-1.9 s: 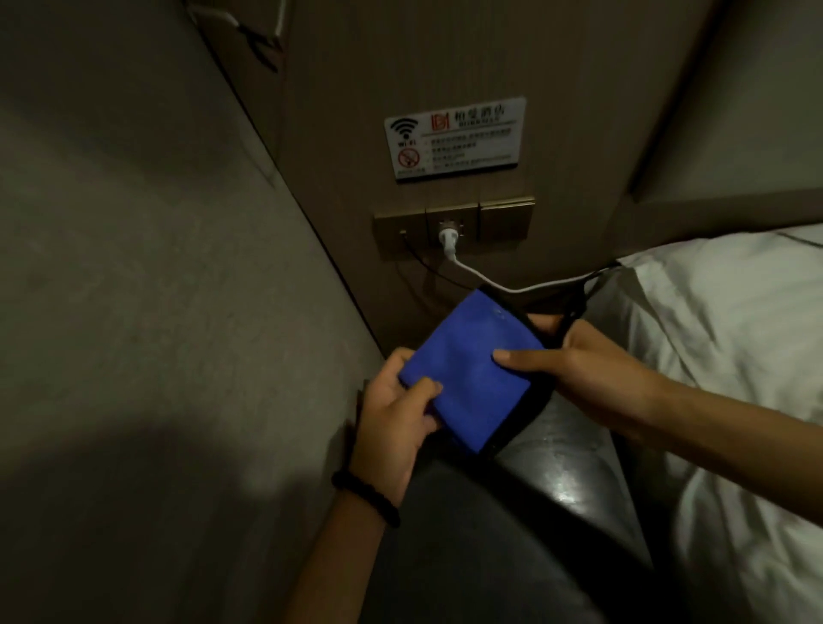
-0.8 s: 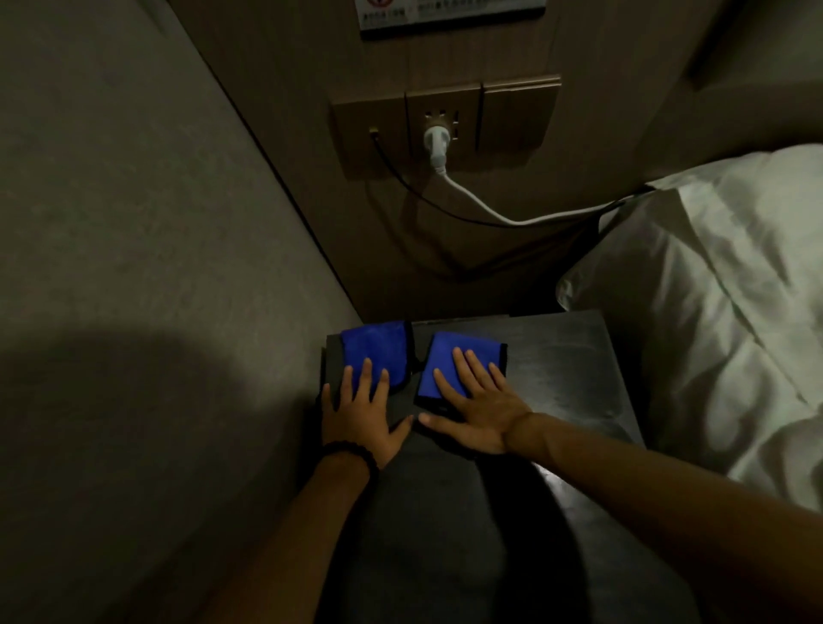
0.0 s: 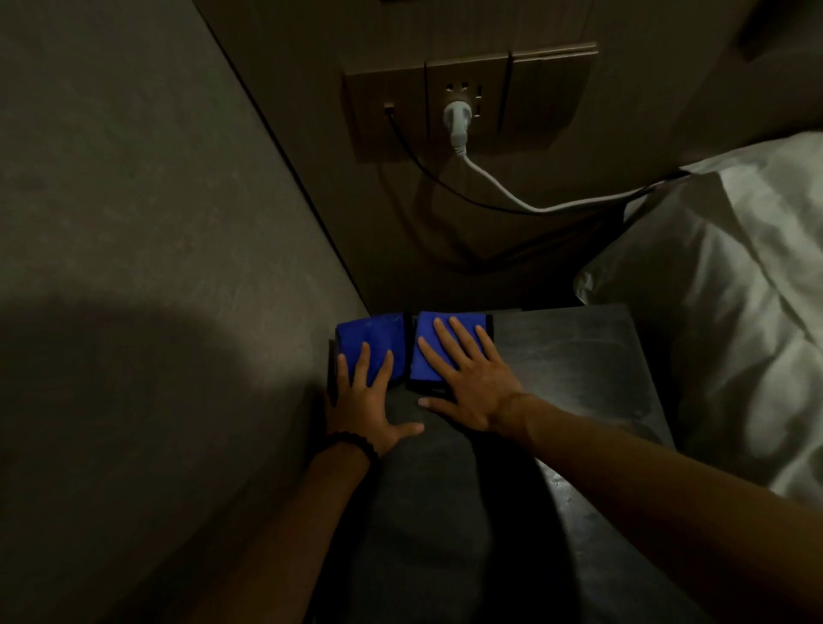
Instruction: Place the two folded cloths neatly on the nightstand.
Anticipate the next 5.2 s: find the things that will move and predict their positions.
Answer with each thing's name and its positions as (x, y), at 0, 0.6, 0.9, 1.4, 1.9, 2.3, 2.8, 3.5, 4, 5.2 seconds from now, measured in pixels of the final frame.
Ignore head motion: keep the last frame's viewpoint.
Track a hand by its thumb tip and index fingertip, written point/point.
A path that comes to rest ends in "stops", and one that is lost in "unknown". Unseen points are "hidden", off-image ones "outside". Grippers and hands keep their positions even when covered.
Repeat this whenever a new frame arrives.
folded blue cloth with black trim: (451, 349) (522, 333) (578, 334) (606, 353) (570, 374) (503, 385) (434, 415) (376, 435) (400, 450) (628, 435)
left hand: (422, 426)/(386, 348) (420, 429)/(383, 348) (420, 428)/(382, 348) (419, 429)/(382, 349) (424, 406)/(385, 352) (389, 361)/(372, 347) (363, 403)/(341, 369) (354, 400)/(346, 371) (370, 407)/(347, 374) (384, 420)/(345, 386)
right hand: (420, 398)/(423, 334) (499, 362)/(496, 318) (553, 359)/(551, 315) (580, 381)/(581, 334) (538, 402)/(540, 354) (476, 419)/(473, 367) (410, 458)/(399, 406) (362, 505)/(345, 469) (402, 504)/(373, 463) (614, 471)/(598, 417)

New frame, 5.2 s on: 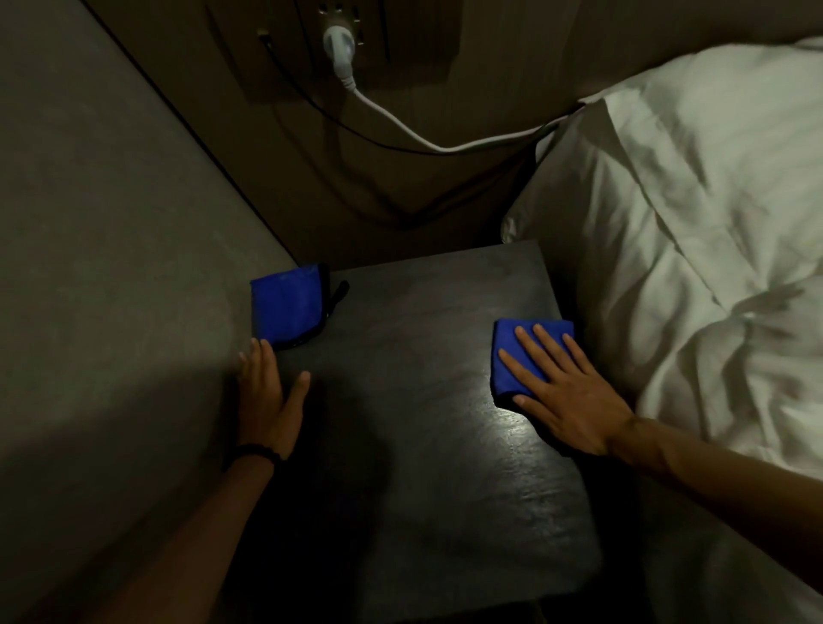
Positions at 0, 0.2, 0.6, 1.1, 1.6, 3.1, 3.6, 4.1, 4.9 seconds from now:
folded blue cloth with black trim: (532, 360) (533, 388) (498, 410) (407, 420) (347, 446) (383, 460) (472, 444) (533, 444) (550, 543)
left hand: (303, 371)/(261, 341) (302, 373)/(263, 344) (295, 376)/(271, 352) (275, 365)/(259, 347) (273, 362)/(259, 346) (271, 358)/(260, 345) (280, 357)/(271, 360) (282, 360)/(273, 361) (289, 360)/(273, 353)
right hand: (518, 393)/(508, 348) (517, 428)/(508, 379) (477, 454)/(465, 403) (386, 470)/(371, 417) (342, 499)/(304, 454) (359, 539)/(346, 463) (447, 524)/(433, 442) (503, 524)/(490, 436) outside/(503, 547)

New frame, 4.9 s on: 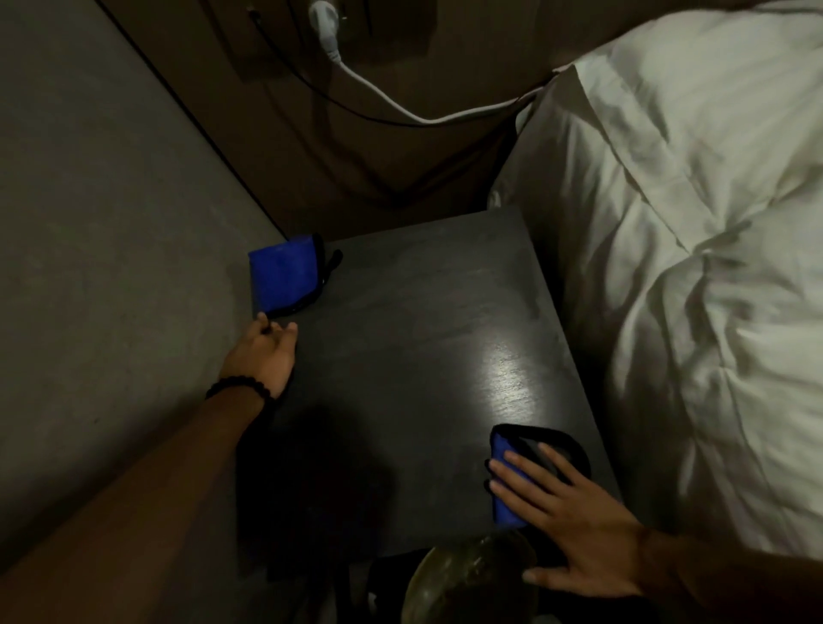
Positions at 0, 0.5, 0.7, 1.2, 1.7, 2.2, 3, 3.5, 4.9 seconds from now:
folded blue cloth with black trim: (538, 476) (452, 493) (427, 491) (372, 482) (469, 463) (539, 447) (515, 309) (494, 267) (368, 263)
left hand: (288, 323)/(273, 321) (292, 325)/(271, 319) (294, 324)/(273, 320) (296, 323)/(286, 331) (297, 324)/(283, 335) (301, 322)/(280, 327) (302, 328)/(289, 336) (302, 326)/(272, 318) (351, 249)/(339, 237)
right hand: (521, 576)/(495, 484) (448, 576)/(427, 507) (413, 579)/(398, 500) (388, 547)/(346, 494) (488, 516)/(444, 462) (537, 501)/(504, 444) (494, 345)/(486, 301) (493, 300)/(477, 266) (388, 252)/(387, 242)

